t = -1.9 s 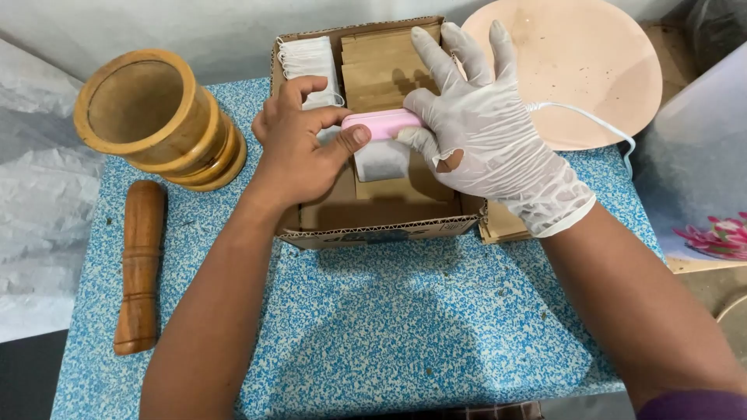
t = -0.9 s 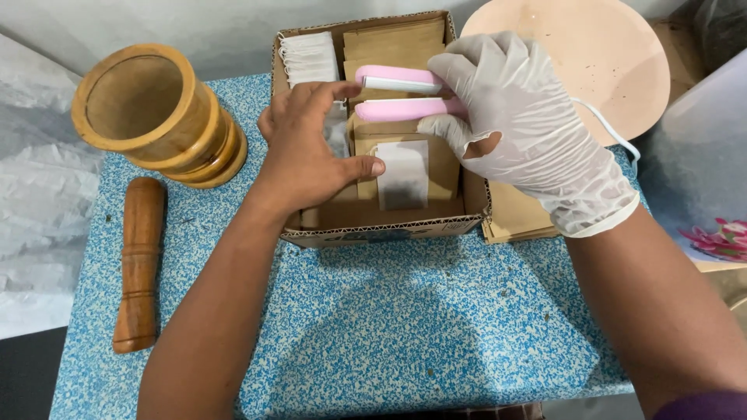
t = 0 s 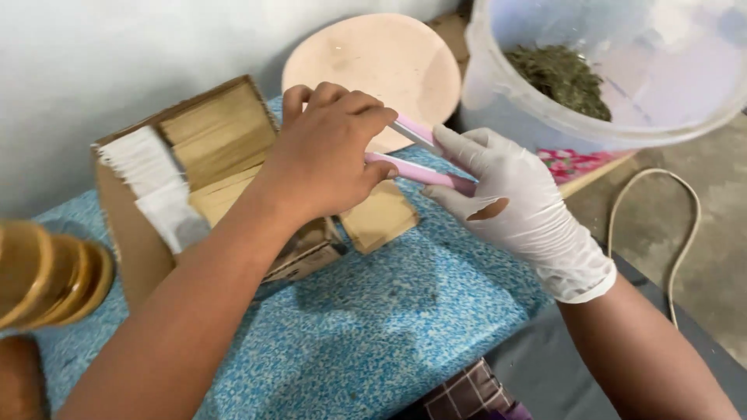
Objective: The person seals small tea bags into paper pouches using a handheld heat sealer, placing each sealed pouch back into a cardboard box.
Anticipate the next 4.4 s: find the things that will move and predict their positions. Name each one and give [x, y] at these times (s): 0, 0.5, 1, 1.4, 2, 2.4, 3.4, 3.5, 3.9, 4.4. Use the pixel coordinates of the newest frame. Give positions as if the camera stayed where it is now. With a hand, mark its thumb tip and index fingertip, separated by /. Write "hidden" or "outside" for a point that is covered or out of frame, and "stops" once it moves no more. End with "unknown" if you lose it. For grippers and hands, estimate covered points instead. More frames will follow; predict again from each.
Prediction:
pink handheld heat sealer: [430, 173] [451, 191] [446, 188] [441, 199] stops
brown paper pouch: [379, 216] [379, 216] [382, 225] [380, 140] [204, 158] [229, 240] [238, 232] [235, 223] [211, 195] [193, 193]
left hand: [396, 170]/[395, 120] [389, 222]/[402, 186] [389, 202]/[388, 198] [373, 102]/[353, 101] [156, 198]/[78, 155] [172, 269]/[167, 259] [191, 246]/[183, 248] [192, 242]/[180, 241] [170, 230]/[158, 221] [165, 245]/[116, 191]
right hand: [434, 189]/[435, 128] [451, 211]/[469, 174] [428, 201]/[440, 149] [414, 191]/[415, 128] [254, 166]/[261, 167] [279, 209]/[224, 171] [280, 207]/[248, 165] [261, 203]/[252, 169] [233, 156]/[203, 135] [214, 177]/[200, 142]

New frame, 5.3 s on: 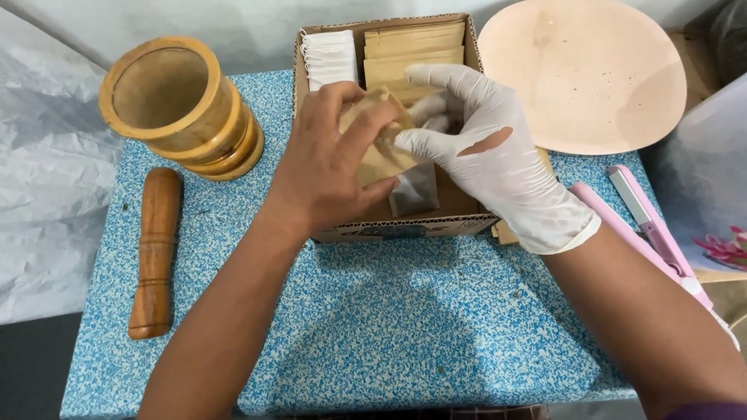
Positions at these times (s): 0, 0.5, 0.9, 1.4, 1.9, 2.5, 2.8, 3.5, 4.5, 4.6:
brown paper pouch: [383, 140] [376, 140] [383, 127] [383, 124] [385, 121] [387, 119] [388, 121] [380, 121] [376, 128] [375, 124]
left hand: [398, 182]/[394, 115] [399, 182]/[388, 108] [395, 178]/[378, 81] [396, 177]/[364, 73] [399, 174]/[366, 69] [399, 182]/[368, 66] [400, 188]/[373, 77] [391, 169]/[348, 64] [394, 173]/[358, 78] [385, 165]/[345, 73]
right hand: [397, 140]/[406, 75] [397, 139]/[396, 73] [402, 135]/[411, 53] [405, 137]/[413, 60] [402, 137]/[408, 60] [407, 134]/[414, 52] [404, 131]/[423, 40] [398, 144]/[413, 45] [400, 149]/[397, 51] [398, 156]/[409, 52]

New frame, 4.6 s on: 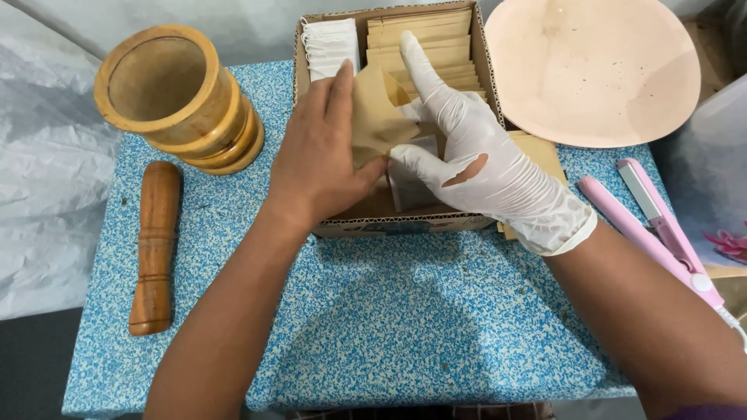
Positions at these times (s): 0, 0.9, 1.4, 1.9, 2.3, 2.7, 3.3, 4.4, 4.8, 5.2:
filled white tea bag: [411, 189] [411, 189] [411, 189] [411, 189] [411, 189] [400, 175] [412, 150] [411, 150] [408, 109] [411, 66]
brown paper pouch: [378, 117] [376, 125] [370, 126] [369, 124] [367, 122] [364, 123] [368, 129] [370, 130] [369, 124] [367, 121]
left hand: [389, 159]/[347, 63] [386, 164]/[367, 78] [399, 160]/[356, 71] [398, 160]/[351, 69] [398, 163]/[347, 74] [391, 170]/[347, 79] [396, 175]/[357, 83] [398, 175]/[360, 84] [403, 168]/[353, 86] [396, 163]/[344, 79]
right hand: [402, 150]/[414, 40] [392, 164]/[406, 44] [411, 152]/[389, 63] [402, 136]/[391, 64] [410, 126]/[413, 121] [448, 138]/[442, 106] [429, 122]/[449, 111] [426, 128]/[431, 114] [444, 98]/[430, 77] [433, 91]/[436, 56]

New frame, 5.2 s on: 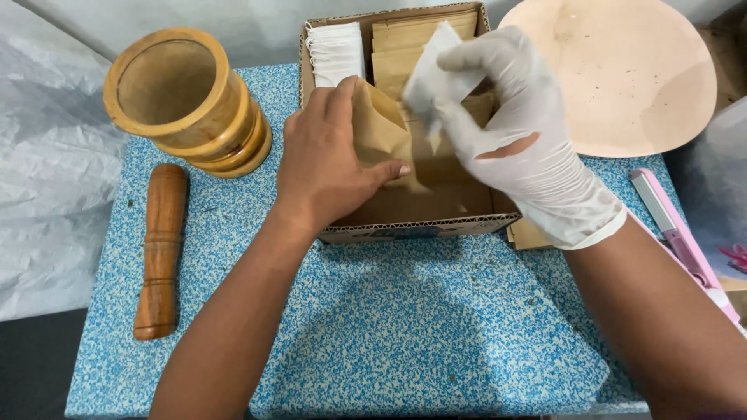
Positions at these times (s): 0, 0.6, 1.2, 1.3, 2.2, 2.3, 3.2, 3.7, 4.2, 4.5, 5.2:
filled white tea bag: [440, 76] [434, 73] [430, 74] [425, 72] [413, 73] [410, 65] [403, 90] [402, 96] [387, 76] hidden hidden
left hand: [408, 167]/[357, 82] [415, 174]/[365, 84] [416, 176]/[364, 79] [416, 174]/[364, 79] [420, 172]/[367, 80] [419, 172]/[366, 81] [416, 167]/[360, 81] [417, 167]/[357, 80] [420, 171]/[362, 79] [421, 175]/[370, 79] [419, 175]/[375, 77]
right hand: [450, 97]/[454, 61] [440, 89]/[463, 41] [423, 93]/[450, 30] [424, 99]/[449, 26] [411, 112]/[413, 65] [409, 112]/[408, 77] [410, 122]/[411, 56] [410, 124]/[406, 59] [405, 137]/[399, 65] [406, 140]/[398, 63] [395, 144]/[412, 54]

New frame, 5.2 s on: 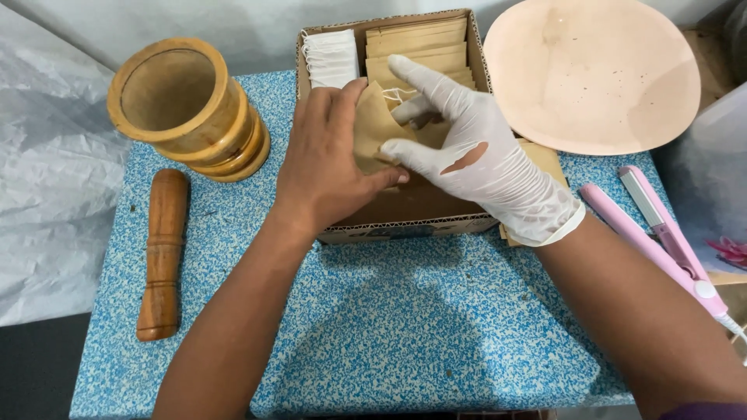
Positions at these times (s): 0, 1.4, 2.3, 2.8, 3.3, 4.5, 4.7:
brown paper pouch: [376, 128] [388, 119] [385, 112] [379, 128] stops
left hand: [411, 177]/[366, 83] [401, 187]/[369, 78] [399, 166]/[351, 94] [408, 170]/[355, 99] [403, 172]/[357, 96] stops
right hand: [386, 147]/[400, 61] [400, 121]/[426, 27] [402, 118]/[437, 20] [398, 144]/[403, 51] [417, 120]/[423, 38] [410, 117]/[405, 53] [417, 124]/[401, 56]

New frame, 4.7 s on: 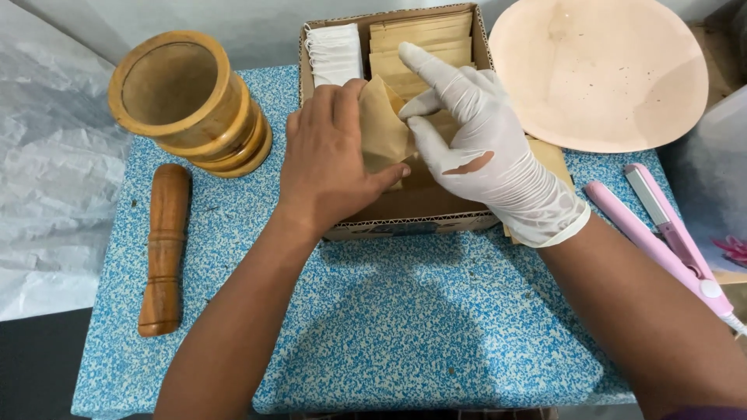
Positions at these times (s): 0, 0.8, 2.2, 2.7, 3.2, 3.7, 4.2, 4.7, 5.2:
brown paper pouch: [384, 126] [383, 127] [380, 125] [389, 136] [389, 132] [390, 133] [394, 135] [403, 140] [407, 159]
left hand: [408, 170]/[364, 89] [412, 166]/[365, 90] [422, 166]/[350, 79] [383, 165]/[363, 90] [374, 165]/[362, 80] [371, 159]/[360, 95] [371, 162]/[358, 89] [379, 163]/[362, 83] [393, 163]/[369, 98]
right hand: [423, 119]/[408, 49] [410, 143]/[402, 51] [409, 119]/[412, 42] [416, 113]/[403, 66] [417, 122]/[406, 73] [416, 146]/[414, 73] [423, 147]/[419, 94] [421, 148]/[426, 54] [410, 158]/[411, 96]

